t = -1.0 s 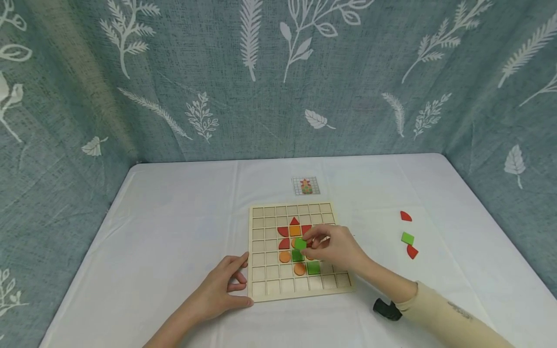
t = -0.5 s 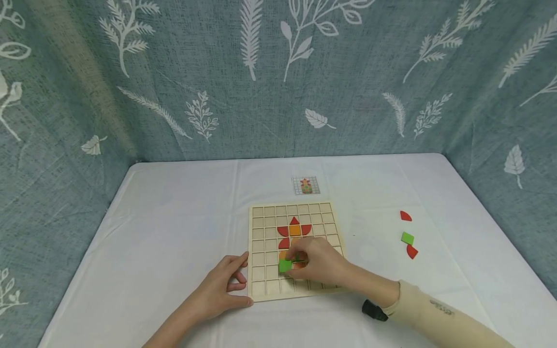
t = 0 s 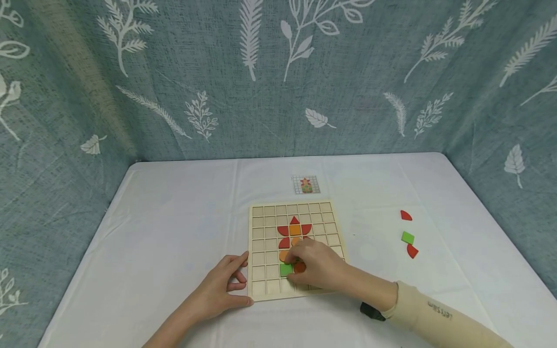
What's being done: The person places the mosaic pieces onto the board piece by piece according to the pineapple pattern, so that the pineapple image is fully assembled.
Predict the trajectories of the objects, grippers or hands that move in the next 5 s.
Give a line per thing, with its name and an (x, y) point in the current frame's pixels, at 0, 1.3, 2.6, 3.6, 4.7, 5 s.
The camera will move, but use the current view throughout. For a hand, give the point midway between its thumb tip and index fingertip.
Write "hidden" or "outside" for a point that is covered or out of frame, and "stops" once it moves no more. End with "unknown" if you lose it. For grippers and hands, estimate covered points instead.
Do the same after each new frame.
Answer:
green square mosaic tile: (407, 238) (407, 238) (404, 237) (322, 251) (302, 284) (303, 285)
right hand: (277, 268) (373, 227) (388, 235) (310, 250) (290, 282) (308, 258)

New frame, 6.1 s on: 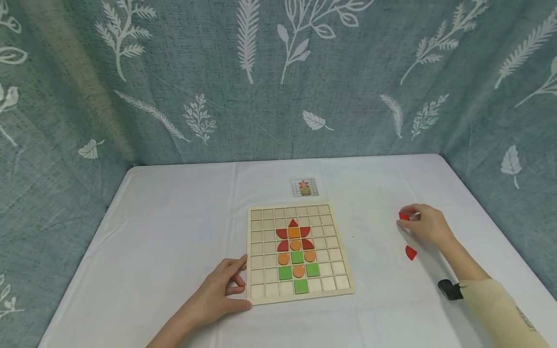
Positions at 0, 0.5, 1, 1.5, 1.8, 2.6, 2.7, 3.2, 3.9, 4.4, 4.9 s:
red quarter-circle mosaic tile: (404, 217) (404, 216) (390, 218) (355, 235) (335, 259) (316, 284) stops
right hand: (385, 216) (386, 217) (371, 218) (338, 235) (320, 258) (302, 281) (303, 283) (305, 283) (303, 284) (331, 259) (389, 245)

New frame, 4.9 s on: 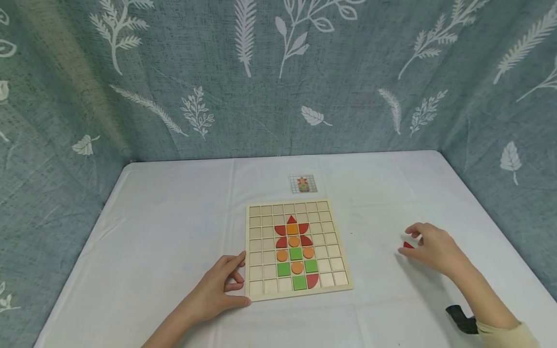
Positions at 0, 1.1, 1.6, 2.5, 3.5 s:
red quarter-circle mosaic tile: (407, 246) (396, 242) (341, 244) (284, 281) hidden
right hand: (387, 242) (383, 245) (332, 246) (278, 281) unknown

